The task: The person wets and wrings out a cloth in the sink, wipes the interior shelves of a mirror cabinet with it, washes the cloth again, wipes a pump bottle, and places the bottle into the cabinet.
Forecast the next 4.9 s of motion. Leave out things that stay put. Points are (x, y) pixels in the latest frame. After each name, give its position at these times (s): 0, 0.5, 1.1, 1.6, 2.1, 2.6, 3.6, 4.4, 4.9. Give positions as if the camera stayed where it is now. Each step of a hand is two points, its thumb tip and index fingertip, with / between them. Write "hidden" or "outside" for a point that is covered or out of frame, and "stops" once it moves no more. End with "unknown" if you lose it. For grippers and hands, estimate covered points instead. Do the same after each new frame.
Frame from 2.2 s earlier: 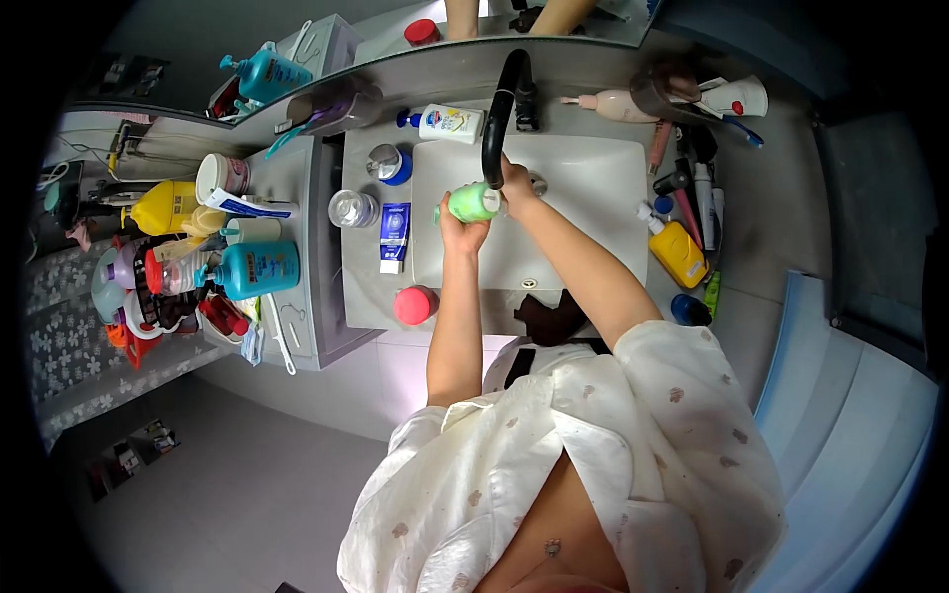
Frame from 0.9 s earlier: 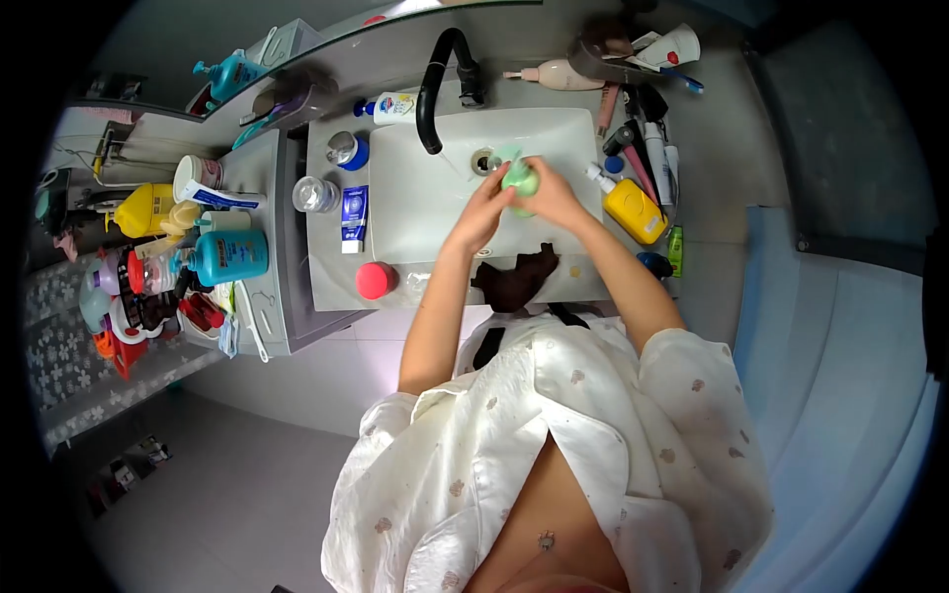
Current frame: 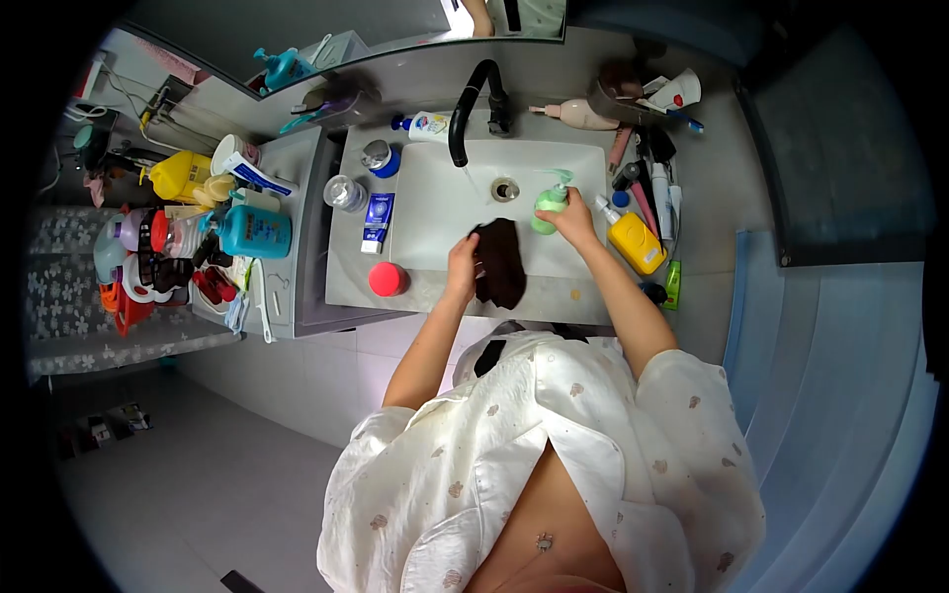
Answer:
green pump bottle: (550, 208) (567, 209) (567, 220) (608, 290) stops
dark brown cloth: (498, 262) (479, 191) (504, 237) (487, 241) (492, 198) (482, 196) (489, 186) (484, 191) (480, 182)
left hand: (472, 234)/(481, 235) (451, 160)/(470, 157) (485, 206)/(479, 189) (460, 190)/(467, 206) (498, 174)/(497, 162) (473, 165)/(475, 160) (474, 157)/(476, 167) (476, 173)/(469, 169) (484, 171)/(478, 177)
right hand: (535, 213)/(557, 190) (555, 207)/(571, 193) (557, 220)/(573, 202) (588, 298)/(617, 273) (596, 312)/(631, 293) (607, 452)/(595, 410) (558, 151)/(540, 181) (491, 168)/(467, 180) (478, 171)/(460, 176)

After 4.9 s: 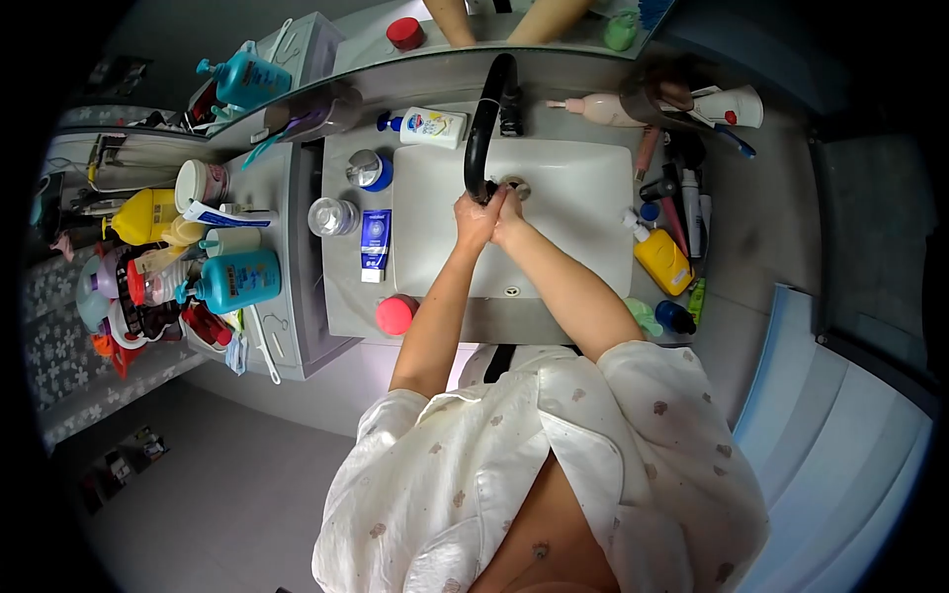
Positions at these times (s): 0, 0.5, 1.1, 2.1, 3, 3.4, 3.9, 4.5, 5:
dark brown cloth: (491, 193) (492, 205) (520, 179) (493, 215) (496, 193) (496, 201) (493, 200) (491, 222) (496, 216)
left hand: (499, 188)/(491, 192) (484, 178)/(489, 183) (489, 162)/(478, 175) (466, 214)/(456, 200) (512, 188)/(502, 184) (487, 171)/(489, 181) (463, 165)/(457, 176) (499, 179)/(492, 187) (495, 182)/(498, 180)
right hand: (488, 177)/(466, 183) (505, 175)/(496, 196) (531, 173)/(541, 163) (492, 181)/(491, 175) (505, 175)/(475, 179) (511, 175)/(493, 191) (499, 186)/(499, 187) (521, 190)/(537, 198) (500, 177)/(483, 182)

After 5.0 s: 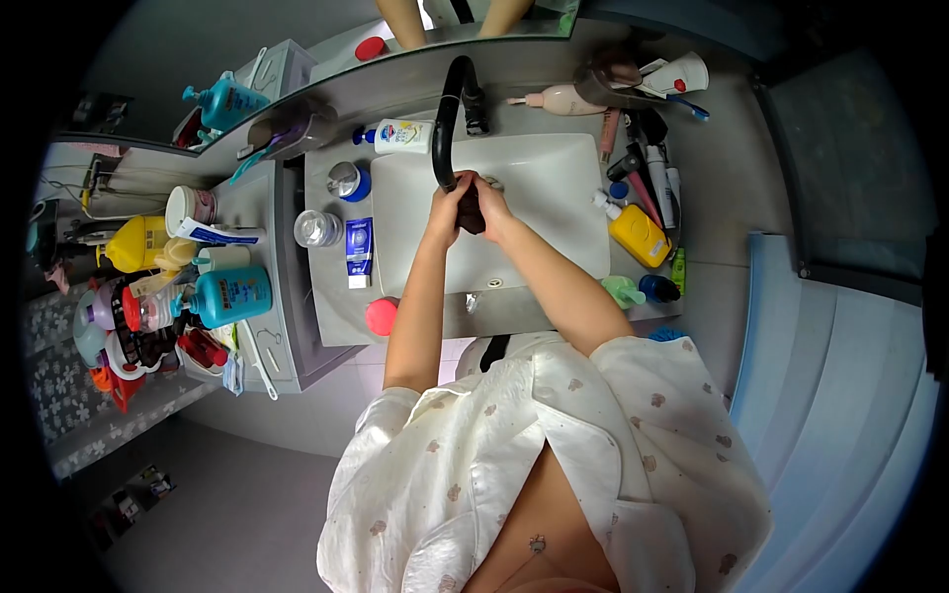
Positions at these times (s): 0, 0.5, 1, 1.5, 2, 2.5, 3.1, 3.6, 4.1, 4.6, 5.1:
dark brown cloth: (470, 209) (481, 204) (476, 204) (476, 204) (470, 209) (486, 222) (482, 236) (473, 247) (476, 245) (483, 254) (490, 239)
left hand: (466, 176)/(469, 175) (481, 190)/(469, 177) (495, 204)/(481, 190) (461, 181)/(467, 187) (454, 175)/(457, 185) (477, 220)/(468, 190) (491, 247)/(473, 221) (483, 260)/(475, 250) (480, 269)/(476, 257) (475, 261)/(483, 232) (504, 255)/(492, 245)
right hand: (470, 172)/(455, 180) (483, 171)/(457, 184) (483, 185)/(456, 188) (480, 186)/(473, 199) (463, 136)/(464, 134) (479, 197)/(459, 222) (481, 219)/(486, 229) (471, 233)/(484, 243) (466, 231)/(488, 235) (478, 250)/(478, 245) (496, 217)/(499, 235)

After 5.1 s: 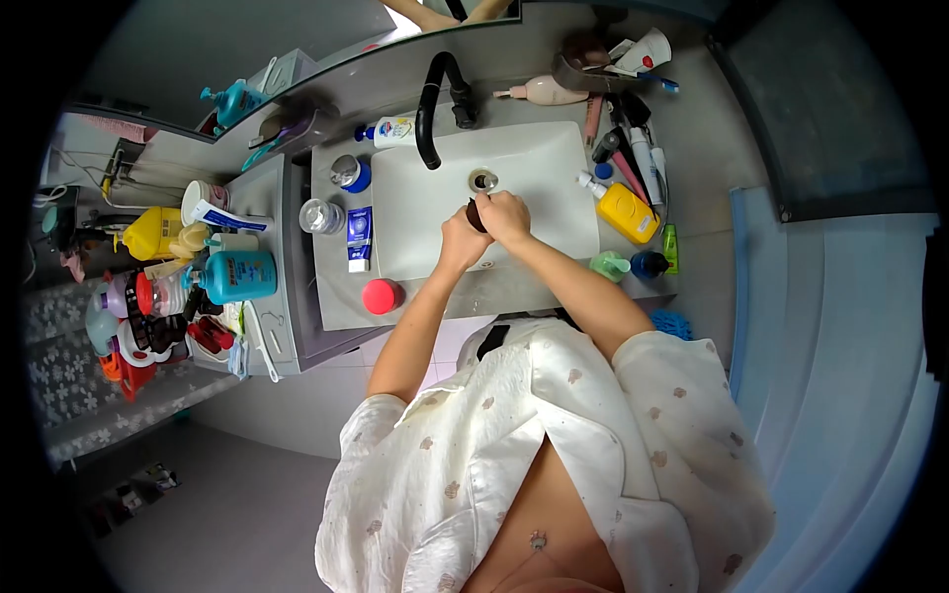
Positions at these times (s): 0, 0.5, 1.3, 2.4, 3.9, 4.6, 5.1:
green pump bottle: (608, 267) (608, 267) (608, 267) (608, 267) (541, 210) (548, 190) (540, 198)
dark brown cloth: (476, 215) (474, 226) (487, 236) (474, 231) (517, 210) (535, 205) (521, 200)
left hand: (489, 229)/(478, 219) (480, 250)/(476, 242) (470, 237)/(457, 194) (454, 200)/(460, 201) (508, 185)/(519, 177) (561, 229)/(531, 174) (518, 188)/(523, 183)
right hand: (480, 194)/(485, 213) (462, 206)/(477, 216) (448, 222)/(452, 218) (617, 268)/(641, 224) (528, 239)/(549, 188) (558, 212)/(555, 181) (543, 226)/(543, 196)

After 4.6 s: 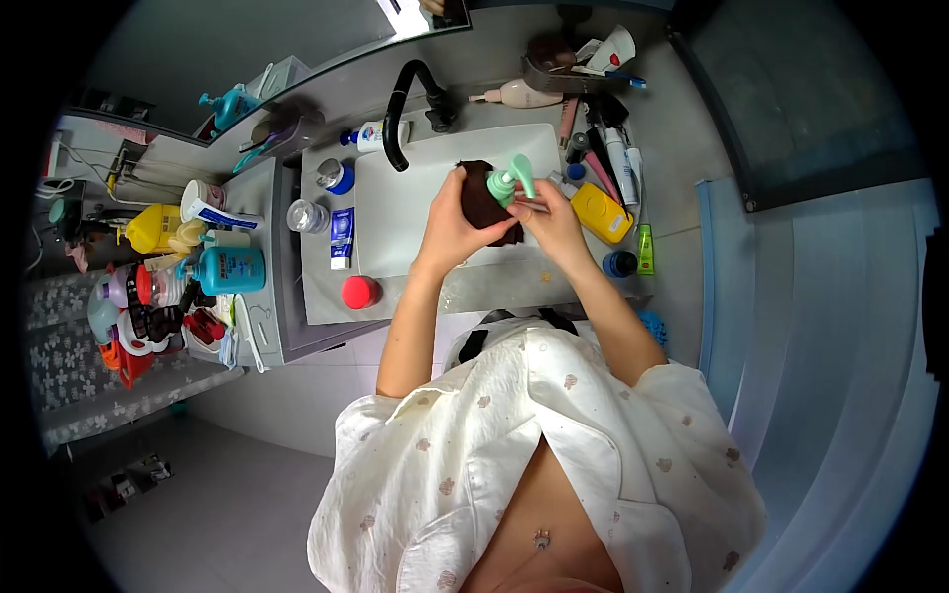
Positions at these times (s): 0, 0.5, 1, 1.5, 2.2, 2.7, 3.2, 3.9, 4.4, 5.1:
green pump bottle: (504, 188) (496, 196) (499, 221) (497, 235) (472, 202) (480, 209) (502, 189) (480, 152) (459, 140) hidden
dark brown cloth: (483, 202) (473, 198) (476, 222) (476, 222) (479, 246) (465, 180) (473, 187) (496, 236) (472, 220) (461, 219)
left hand: (509, 224)/(479, 172) (469, 186)/(477, 181) (472, 192)/(492, 191) (477, 194)/(499, 191) (456, 190)/(479, 182) (467, 181)/(475, 181) (484, 184)/(484, 175) (450, 166)/(487, 161) (436, 126)/(459, 130) (461, 226)/(452, 217)
right hand: (505, 208)/(509, 179) (486, 221)/(492, 193) (476, 251)/(496, 172) (475, 271)/(487, 195) (447, 233)/(480, 176) (468, 210)/(488, 186) (533, 153)/(500, 162) (475, 183)/(469, 109) (455, 190)/(452, 99) unknown

